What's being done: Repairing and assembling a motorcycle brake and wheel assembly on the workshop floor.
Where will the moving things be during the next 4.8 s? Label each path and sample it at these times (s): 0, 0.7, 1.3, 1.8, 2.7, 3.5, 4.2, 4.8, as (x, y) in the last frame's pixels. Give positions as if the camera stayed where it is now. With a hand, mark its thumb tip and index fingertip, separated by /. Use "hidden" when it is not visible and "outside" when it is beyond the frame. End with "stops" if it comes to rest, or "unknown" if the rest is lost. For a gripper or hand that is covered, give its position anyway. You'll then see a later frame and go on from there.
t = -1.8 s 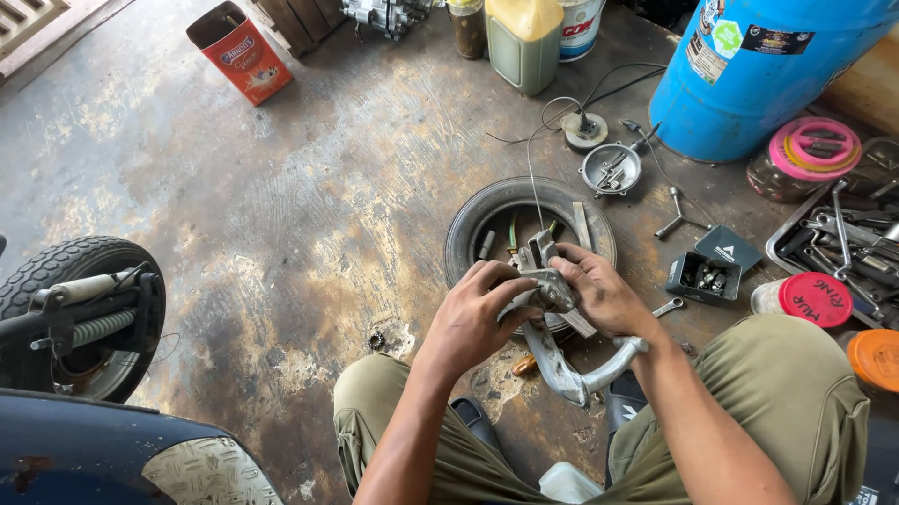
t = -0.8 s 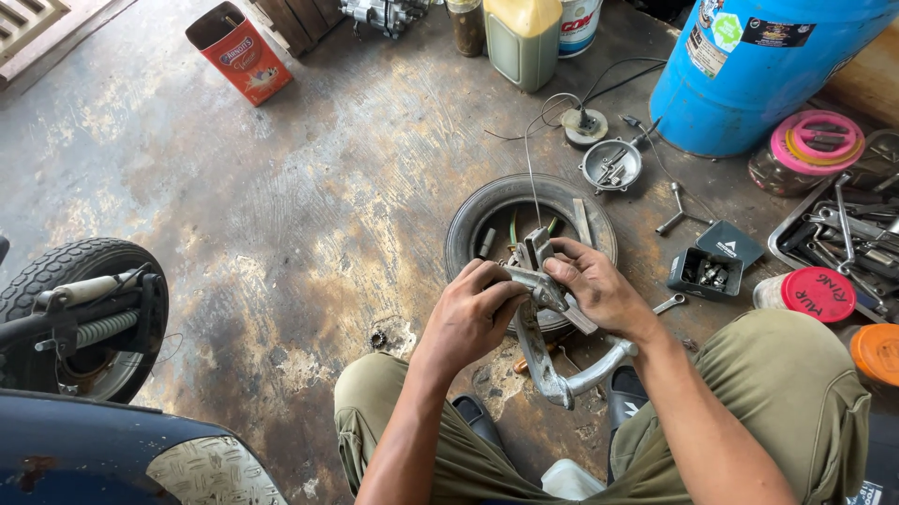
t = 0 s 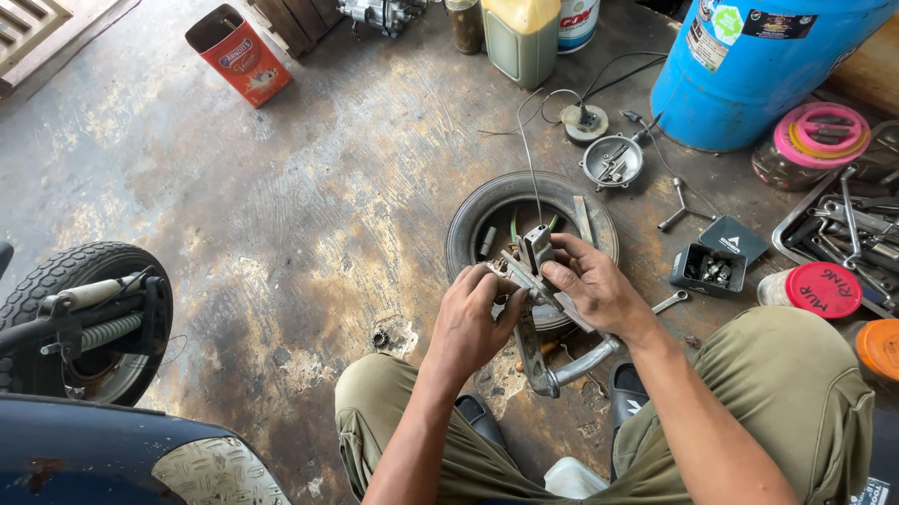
silver metal brake pedal assembly: (537, 302) (538, 297) (527, 282) (525, 271) (539, 302) (547, 319) (537, 344) (537, 340)
thin steel brake cable: (530, 166) (541, 162) (583, 180) (629, 210) (661, 231) (686, 256) (656, 265) (649, 243)
left hand: (522, 290)/(511, 292) (518, 298)/(516, 280) (531, 308)/(503, 258) (525, 303)/(515, 257) (565, 348)/(540, 296) (523, 313)/(542, 273) (553, 312)/(552, 303) (516, 316)/(520, 317)
right hand: (550, 267)/(536, 248) (556, 261)/(543, 243) (555, 251)/(549, 256) (590, 288)/(586, 288) (580, 337)/(575, 329) (575, 320)/(578, 322) (546, 333)/(552, 321) (564, 323)/(566, 325)

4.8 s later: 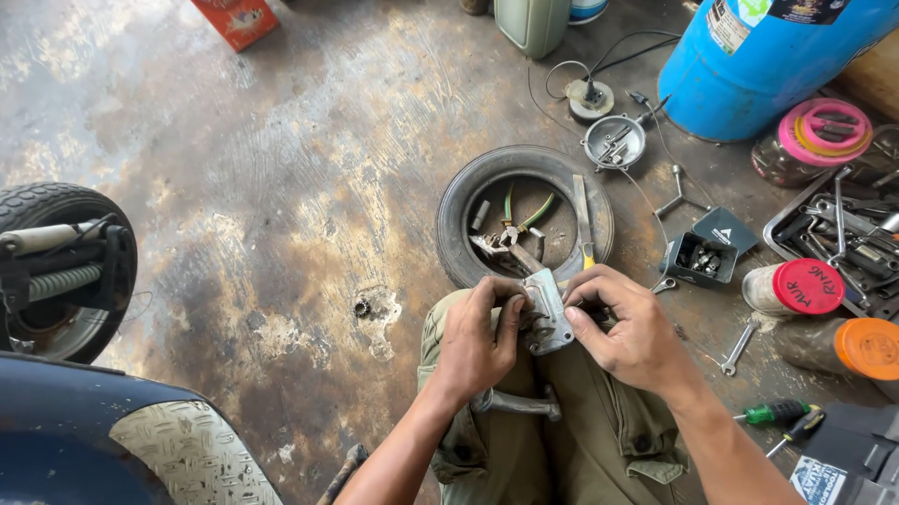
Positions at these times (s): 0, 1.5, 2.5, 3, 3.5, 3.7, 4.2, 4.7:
left hand: (518, 297)/(522, 299) (547, 292)/(541, 286) (539, 275)/(539, 252) (537, 296)/(531, 295) (535, 263)/(541, 260) (553, 286)/(548, 283) (546, 299)/(537, 298) (544, 276)/(540, 278)
right hand: (566, 307)/(568, 310) (558, 317)/(559, 317) (579, 292)/(578, 266) (563, 304)/(564, 302) (583, 280)/(586, 261) (547, 303)/(563, 293) (562, 290)/(560, 293) (571, 295)/(571, 293)

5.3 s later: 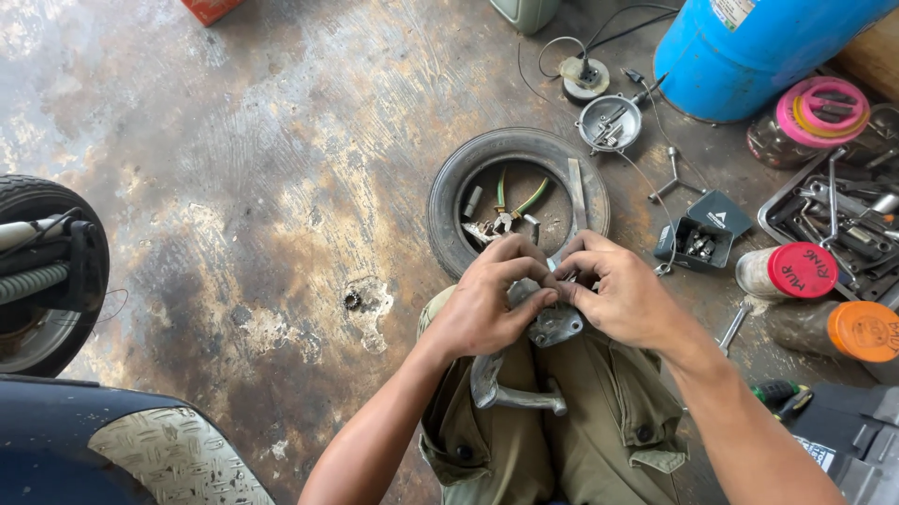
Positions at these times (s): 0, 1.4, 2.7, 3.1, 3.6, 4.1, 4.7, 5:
left hand: (552, 296)/(547, 292) (561, 293)/(562, 289) (558, 279)/(555, 271) (544, 286)/(558, 270) (542, 287)/(534, 281) (529, 282)/(551, 264) (541, 279)/(545, 260) (556, 276)/(559, 268)

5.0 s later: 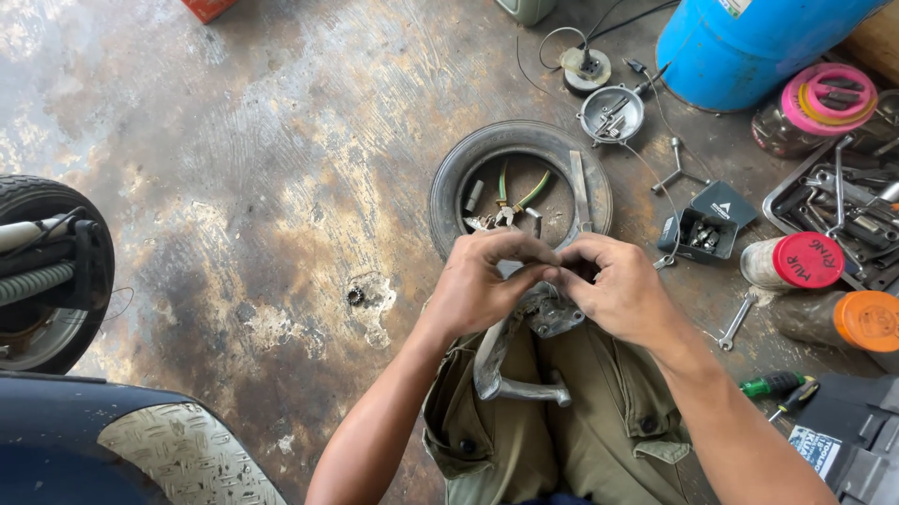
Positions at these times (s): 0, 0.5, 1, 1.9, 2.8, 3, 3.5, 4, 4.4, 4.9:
left hand: (553, 271)/(556, 263) (536, 273)/(539, 259) (538, 271)/(535, 260) (535, 263)/(527, 268) (532, 272)/(522, 266) (544, 281)/(529, 271) (526, 258)/(550, 236) (559, 263)/(545, 257) (521, 258)/(542, 251) (549, 273)/(544, 267)
right hand: (550, 278)/(554, 279) (547, 280)/(552, 288) (555, 273)/(557, 287) (558, 270)/(556, 281) (555, 273)/(554, 281) (552, 271)/(552, 279) (543, 284)/(552, 276) (552, 265)/(551, 274) (545, 281)/(559, 275) (559, 259)/(551, 265)

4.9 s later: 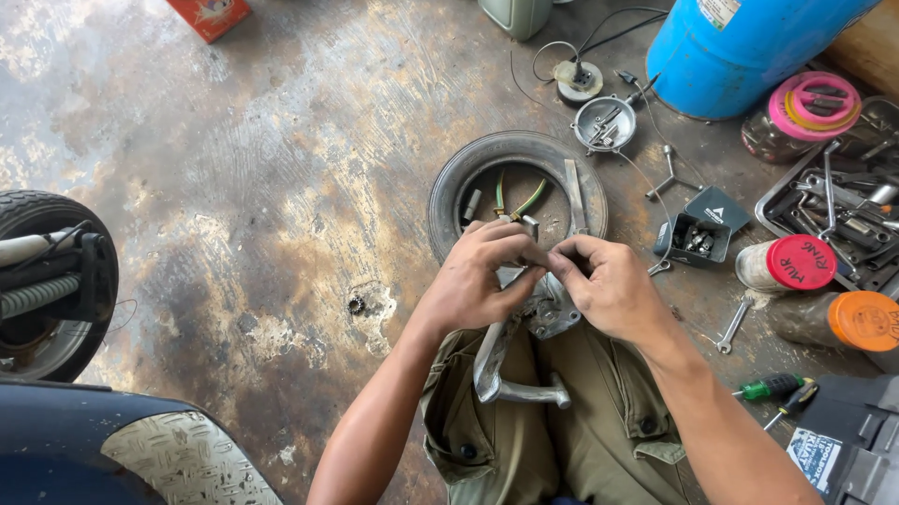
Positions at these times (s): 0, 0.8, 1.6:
left hand: (544, 276)/(539, 270) (540, 265)/(536, 258) (526, 258)/(547, 250)
right hand: (555, 262)/(547, 269) (555, 272)/(552, 275) (538, 285)/(546, 273)

